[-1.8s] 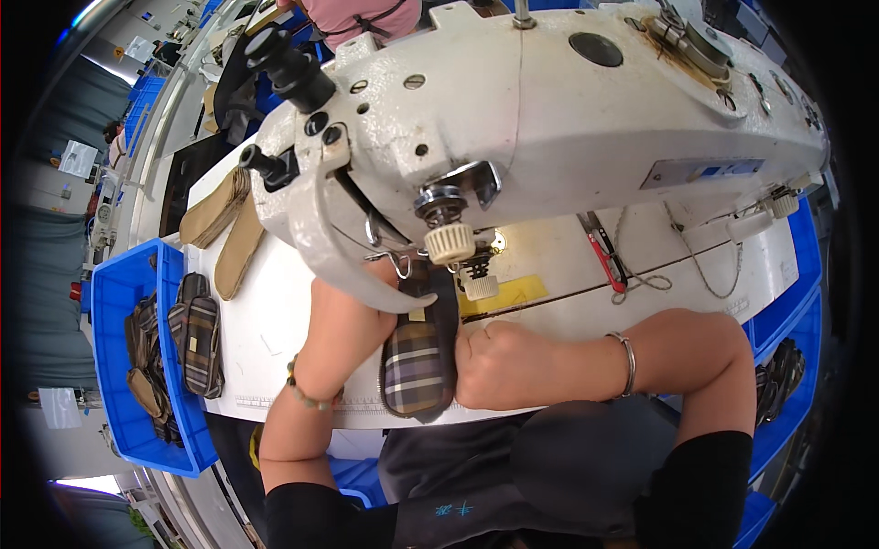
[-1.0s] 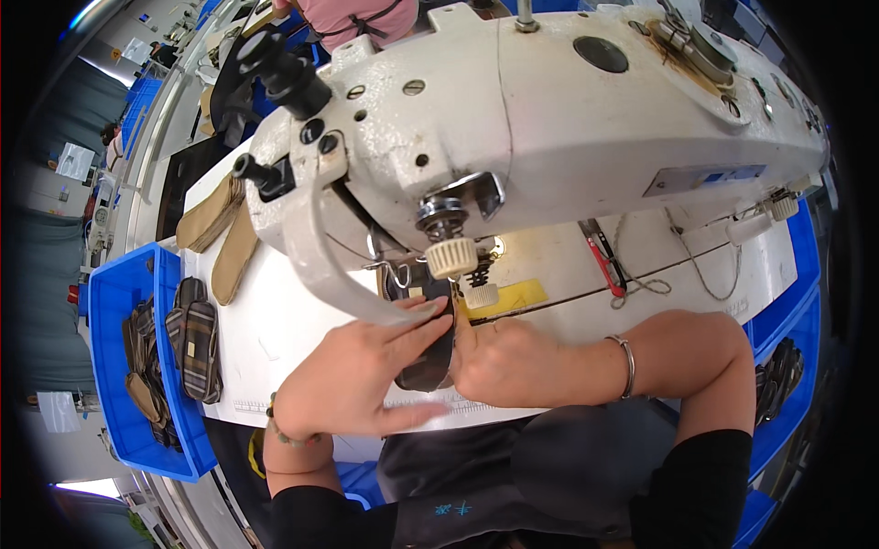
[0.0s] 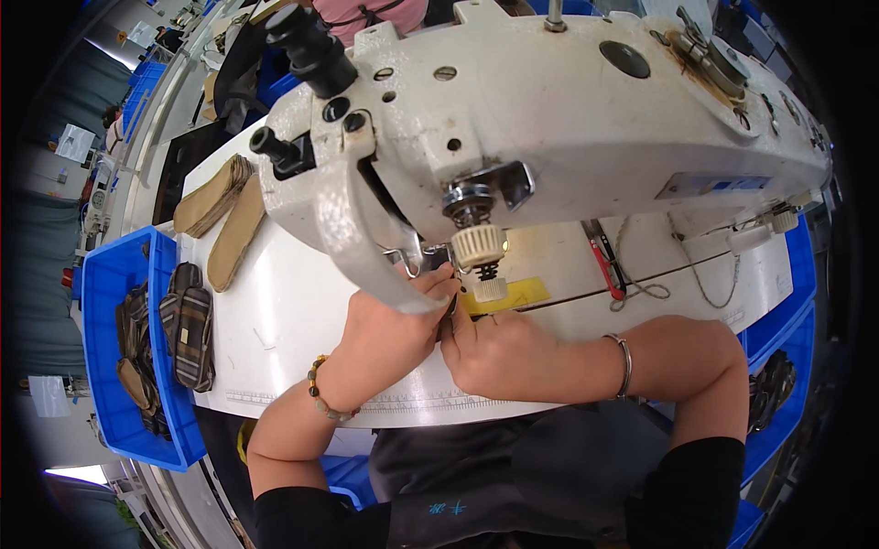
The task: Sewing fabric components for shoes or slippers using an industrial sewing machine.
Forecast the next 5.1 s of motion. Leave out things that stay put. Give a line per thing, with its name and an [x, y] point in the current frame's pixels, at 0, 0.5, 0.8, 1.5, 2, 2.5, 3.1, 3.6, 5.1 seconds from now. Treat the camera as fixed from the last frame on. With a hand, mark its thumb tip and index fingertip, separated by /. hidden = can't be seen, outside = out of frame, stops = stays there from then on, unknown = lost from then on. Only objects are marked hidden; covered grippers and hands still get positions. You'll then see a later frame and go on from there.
plaid slipper upper with tan sole: [429, 264] [415, 265] [408, 261] [426, 267] [415, 266] [403, 266] [421, 269] [420, 298] [426, 287]
left hand: [435, 313]/[453, 284] [426, 311]/[442, 290] [436, 303]/[447, 290] [408, 278]/[408, 260] [408, 275]/[415, 257] [408, 274]/[370, 248] [424, 284]/[409, 261] [439, 292]/[424, 271] [429, 285]/[435, 267]
right hand: [474, 348]/[468, 323] [476, 351]/[464, 322] [470, 350]/[464, 323] [467, 317]/[471, 307] [447, 276]/[452, 267] [453, 277]/[468, 269] [452, 274]/[463, 269] [462, 283]/[462, 274] [473, 317]/[456, 292]

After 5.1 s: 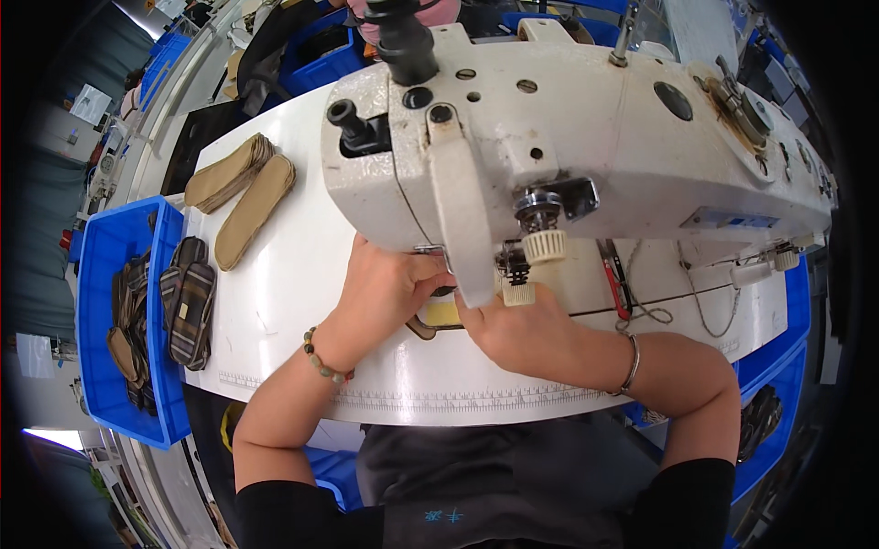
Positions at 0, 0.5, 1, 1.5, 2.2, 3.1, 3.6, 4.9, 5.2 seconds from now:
plaid slipper upper with tan sole: [439, 288] [405, 272] [370, 256] [337, 241] [336, 242] [334, 257] [341, 260] [334, 259] [332, 253]
left hand: [443, 287]/[451, 270] [432, 263]/[446, 238] [440, 259]/[440, 224] [438, 260]/[432, 240] [452, 249]/[434, 239] [427, 292]/[444, 280] [432, 297]/[452, 277] [418, 293]/[432, 288] [388, 296]/[415, 277]
right hand: [482, 322]/[469, 297] [480, 312]/[459, 275] [478, 307]/[459, 276] [481, 317]/[488, 311] [486, 308]/[469, 280] [489, 323]/[492, 319] [483, 318]/[474, 295] [482, 305]/[467, 277] [472, 301]/[460, 280]

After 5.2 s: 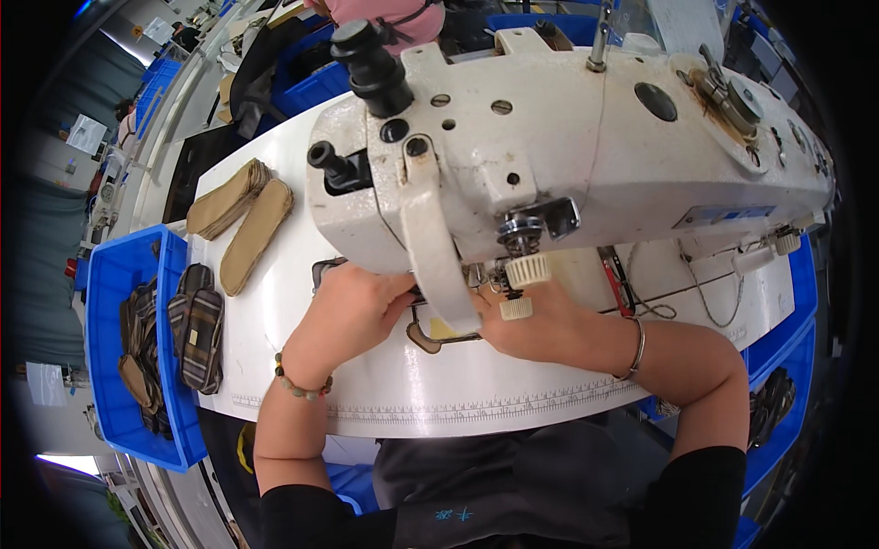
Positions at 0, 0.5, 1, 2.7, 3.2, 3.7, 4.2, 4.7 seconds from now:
plaid slipper upper with tan sole: [332, 274] [419, 285] [334, 308] [336, 301] [337, 301] [339, 304] [444, 296] [440, 299]
left hand: [391, 312]/[415, 292] [398, 297]/[396, 292] [423, 310]/[423, 303] [430, 300]/[445, 282] [429, 305]/[446, 290] [434, 299]/[448, 288] [432, 302]/[438, 289] [432, 301]/[439, 285]
right hand: [473, 311]/[460, 291] [473, 308]/[470, 302] [472, 317]/[473, 306] [486, 322]/[468, 299] [480, 330]/[464, 306] [480, 325]/[468, 305] [485, 326]/[468, 305] [489, 323]/[473, 308]

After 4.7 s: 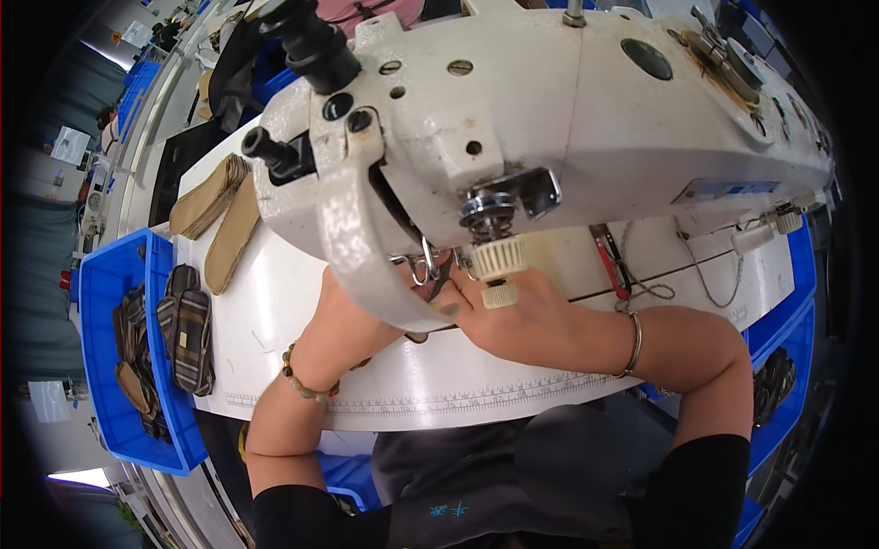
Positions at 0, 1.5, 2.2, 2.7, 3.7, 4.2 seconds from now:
plaid slipper upper with tan sole: [429, 285] [417, 357] [411, 350] [423, 347] [441, 341] [440, 335]
left hand: [419, 287]/[426, 271] [442, 310]/[432, 285] [415, 299]/[406, 297] [426, 310]/[440, 291] [433, 318]/[452, 298] [434, 303]/[458, 289]
right hand: [481, 308]/[463, 293] [469, 313]/[461, 298] [467, 352]/[453, 322] [468, 358]/[463, 332] [489, 359]/[482, 331] [490, 352]/[487, 324]

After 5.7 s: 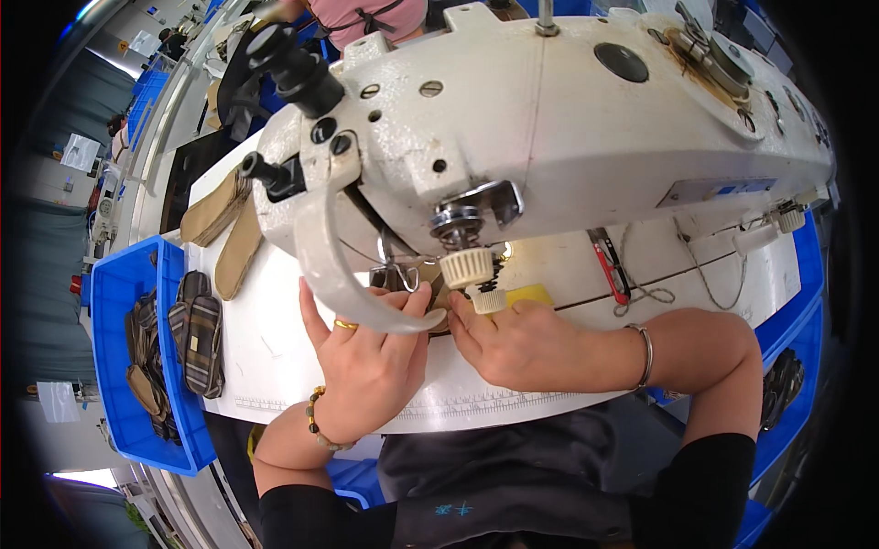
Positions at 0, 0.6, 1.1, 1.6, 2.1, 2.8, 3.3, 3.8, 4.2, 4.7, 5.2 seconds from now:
plaid slipper upper with tan sole: [423, 285] [435, 282] [458, 270] [436, 281] [449, 275] hidden hidden hidden hidden [360, 263] [346, 254]
left hand: [411, 320]/[423, 301] [450, 330]/[459, 317] [439, 304]/[445, 295] [424, 317]/[435, 293] [435, 317]/[445, 300] [420, 295]/[428, 282] [415, 296]/[425, 284] [429, 292]/[439, 280] [434, 294]/[434, 280] [417, 302]/[430, 276] [418, 301]/[433, 274]
right hand: [485, 341]/[469, 316] [488, 352]/[490, 342] [486, 331]/[490, 326] [479, 330]/[486, 327] [480, 333]/[486, 329] [493, 316]/[499, 312] [486, 315]/[488, 312] [489, 307]/[495, 303] [483, 299]/[496, 294] [491, 298]/[502, 292] [493, 295]/[499, 284]

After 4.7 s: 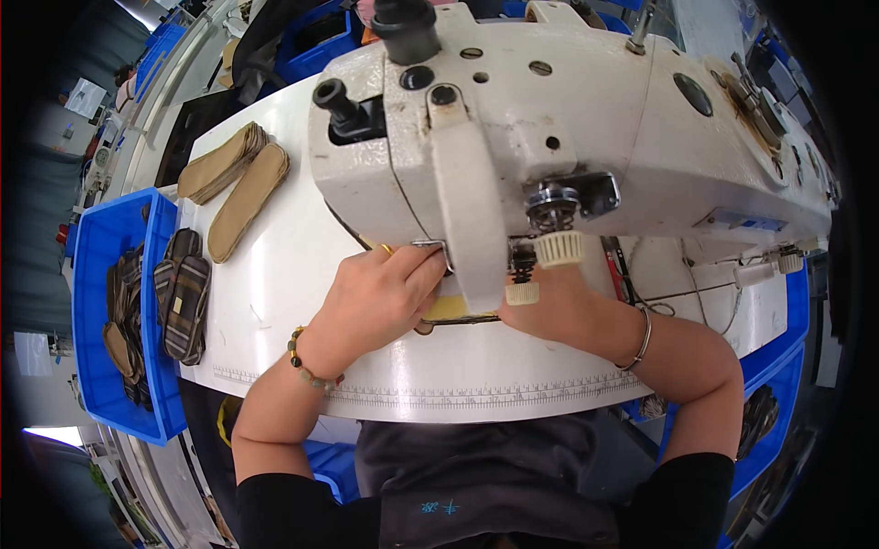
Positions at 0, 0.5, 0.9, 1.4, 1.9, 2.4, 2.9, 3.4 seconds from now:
plaid slipper upper with tan sole: [368, 239] [353, 228] [347, 213] [342, 210] [335, 214] [433, 257] [323, 236] [337, 240]
right hand: [495, 293]/[506, 288] [496, 291]/[503, 281] [490, 292]/[476, 271] [481, 291]/[481, 278] [495, 306]/[504, 303] [495, 301]/[499, 291] [495, 301]/[493, 281] [493, 306]/[497, 302]

